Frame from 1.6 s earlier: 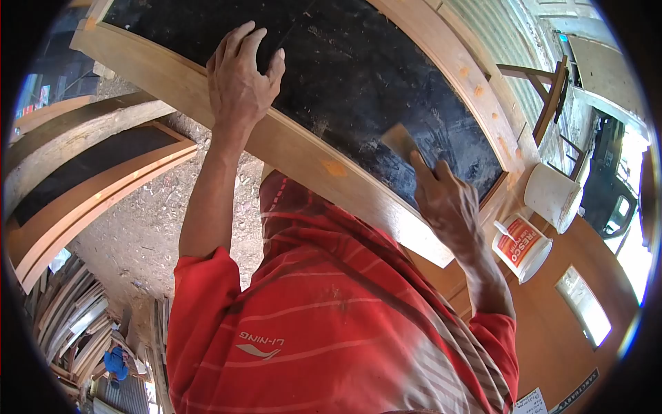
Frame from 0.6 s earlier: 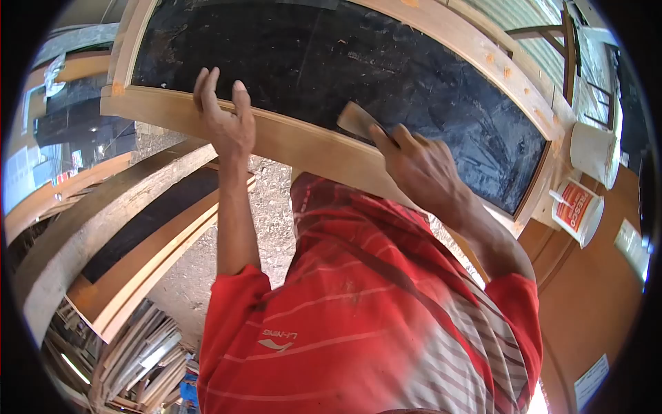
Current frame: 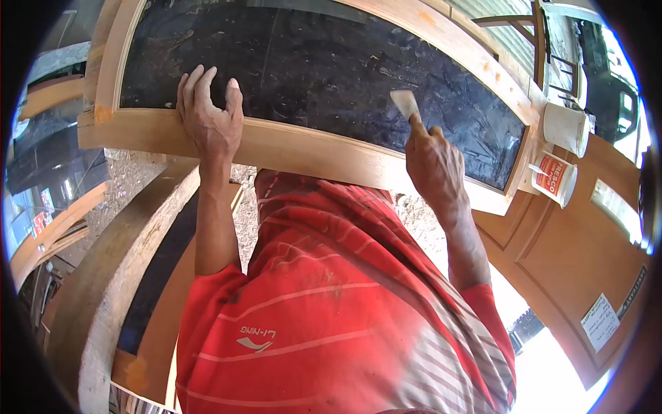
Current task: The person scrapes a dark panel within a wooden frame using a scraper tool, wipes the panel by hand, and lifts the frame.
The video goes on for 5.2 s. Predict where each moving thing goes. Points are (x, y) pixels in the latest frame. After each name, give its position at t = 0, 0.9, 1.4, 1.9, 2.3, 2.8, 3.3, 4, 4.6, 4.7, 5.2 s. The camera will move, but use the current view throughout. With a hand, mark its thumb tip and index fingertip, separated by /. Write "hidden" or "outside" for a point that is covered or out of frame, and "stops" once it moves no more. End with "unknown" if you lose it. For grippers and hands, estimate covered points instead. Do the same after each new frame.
metal scraper with dark handle: (409, 109) (410, 85) (426, 85) (423, 75) (412, 108) (382, 100) (433, 124) (404, 123) (280, 102) (237, 98) (165, 100)
left hand: (231, 82)/(214, 67) (232, 81)/(214, 67) (225, 78)/(207, 68) (225, 79)/(208, 71) (235, 80)/(215, 67) (239, 82)/(219, 64) (234, 79)/(216, 66) (206, 84)/(199, 79) (131, 139)/(109, 152) (132, 132)/(108, 146) (136, 131)/(116, 132)
right hand: (415, 142)/(418, 118) (421, 104)/(419, 94) (444, 109)/(438, 91) (440, 96)/(433, 75) (433, 133)/(426, 112) (405, 129)/(393, 107) (452, 142)/(442, 122) (433, 145)/(416, 121) (317, 117)/(292, 99) (273, 113)/(246, 97) (194, 109)/(176, 96)

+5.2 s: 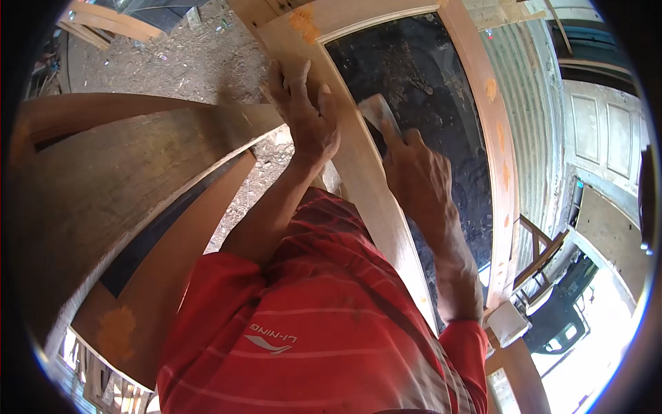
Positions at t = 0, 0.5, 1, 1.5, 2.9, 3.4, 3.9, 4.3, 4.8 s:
left hand: (322, 89)/(305, 62) (320, 91)/(308, 64) (319, 90)/(312, 65) (320, 91)/(311, 64) (324, 87)/(319, 62) (326, 88)/(315, 63) (325, 84)/(315, 57) (328, 86)/(319, 60) (327, 88)/(318, 61)
right hand: (396, 161)/(392, 129) (398, 154)/(391, 126) (407, 151)/(399, 130) (406, 135)/(394, 113) (420, 130)/(401, 116) (409, 118)/(385, 106) (418, 118)/(392, 104) (417, 117)/(394, 103) (418, 118)/(402, 109)

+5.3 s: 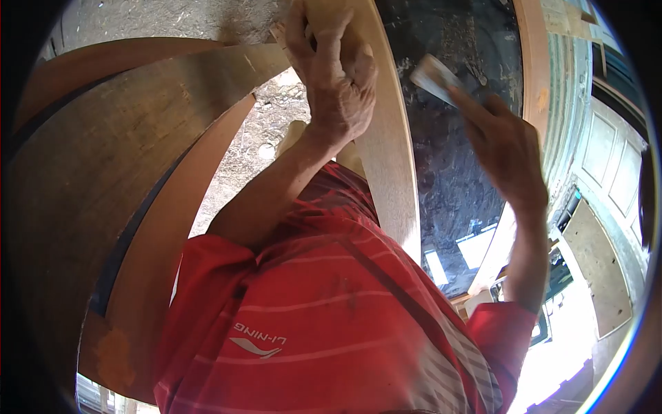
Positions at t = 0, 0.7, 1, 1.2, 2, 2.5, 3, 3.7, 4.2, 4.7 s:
metal scraper with dark handle: (441, 83) (443, 119) (453, 156) (546, 244) (488, 177) (467, 188) (422, 53) (413, 19) (427, 47) (441, 23)
left hand: (361, 47)/(361, 13) (362, 49)/(349, 12) (379, 53)/(356, 8) (381, 53)/(369, 15) (384, 55)/(375, 18) (379, 52)/(373, 21) (367, 53)/(365, 23) (368, 53)/(374, 26) (363, 49)/(376, 24) (367, 55)/(379, 24)
right hand: (469, 120)/(452, 90) (449, 156)/(455, 123) (445, 193)/(457, 164) (502, 249)/(538, 245) (468, 200)/(485, 183) (454, 212)/(467, 193) (432, 94)/(425, 61) (428, 67)/(419, 31) (433, 76)/(435, 69) (455, 58)/(454, 58)

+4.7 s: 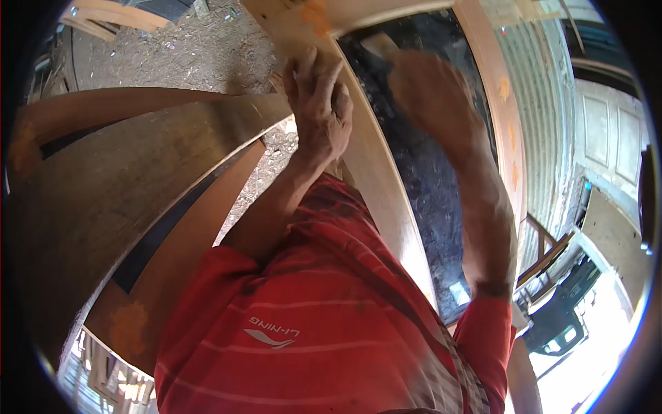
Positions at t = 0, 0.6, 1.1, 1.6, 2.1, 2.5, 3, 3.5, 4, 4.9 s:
metal scraper with dark handle: (385, 50) (392, 94) (371, 69) (377, 76) (373, 68) (373, 54) (377, 74) (404, 39) (392, 45) (441, 24)
right hand: (401, 73)/(403, 74) (406, 126)/(399, 102) (387, 102)/(383, 83) (393, 107)/(390, 84) (389, 101)/(387, 81) (390, 85)/(383, 60) (393, 106)/(389, 82) (421, 60)/(415, 42) (408, 61)/(406, 55) (453, 50)/(445, 35)

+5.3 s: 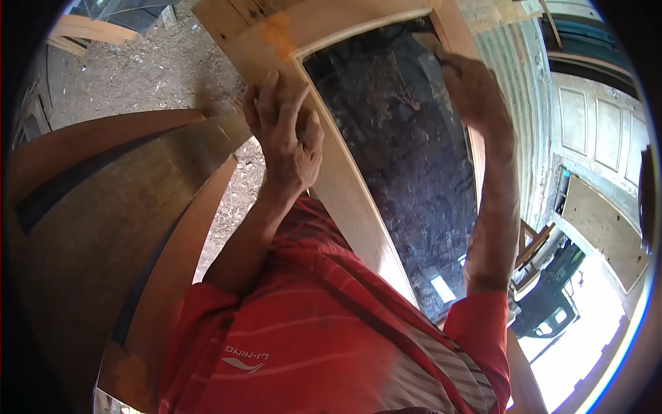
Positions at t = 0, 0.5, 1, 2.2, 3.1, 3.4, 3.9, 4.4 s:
metal scraper with dark handle: (431, 46) (434, 47) (432, 31) (432, 39) (438, 42) (435, 38) (418, 46) (408, 38)
left hand: (312, 110)/(307, 82) (313, 113)/(309, 86) (312, 111)/(305, 84) (316, 114)/(307, 89) (303, 47)/(281, 14) (295, 33)/(271, 13) stops
right hand: (448, 65)/(444, 52) (453, 61)/(448, 50) (446, 44)/(444, 37) (453, 45)/(451, 42) (460, 58)/(456, 50) (451, 56)/(448, 48) (431, 61)/(429, 54) (428, 55)/(426, 47)

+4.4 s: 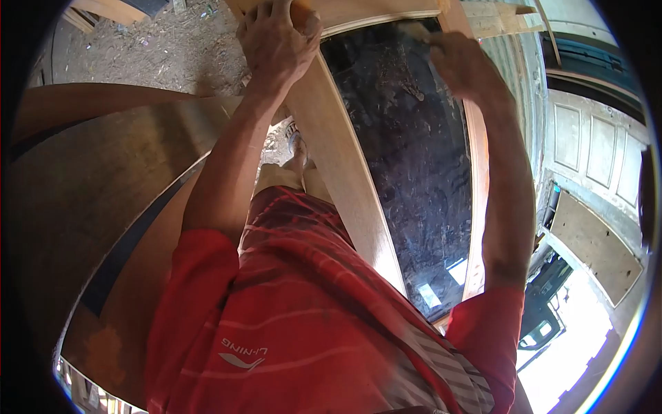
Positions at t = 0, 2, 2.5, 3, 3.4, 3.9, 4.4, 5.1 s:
metal scraper with dark handle: (419, 33) (364, 111) (390, 156) (407, 190) (455, 253) (410, 235) (412, 227) (452, 202)
right hand: (436, 48)/(434, 43) (378, 135)/(375, 125) unknown

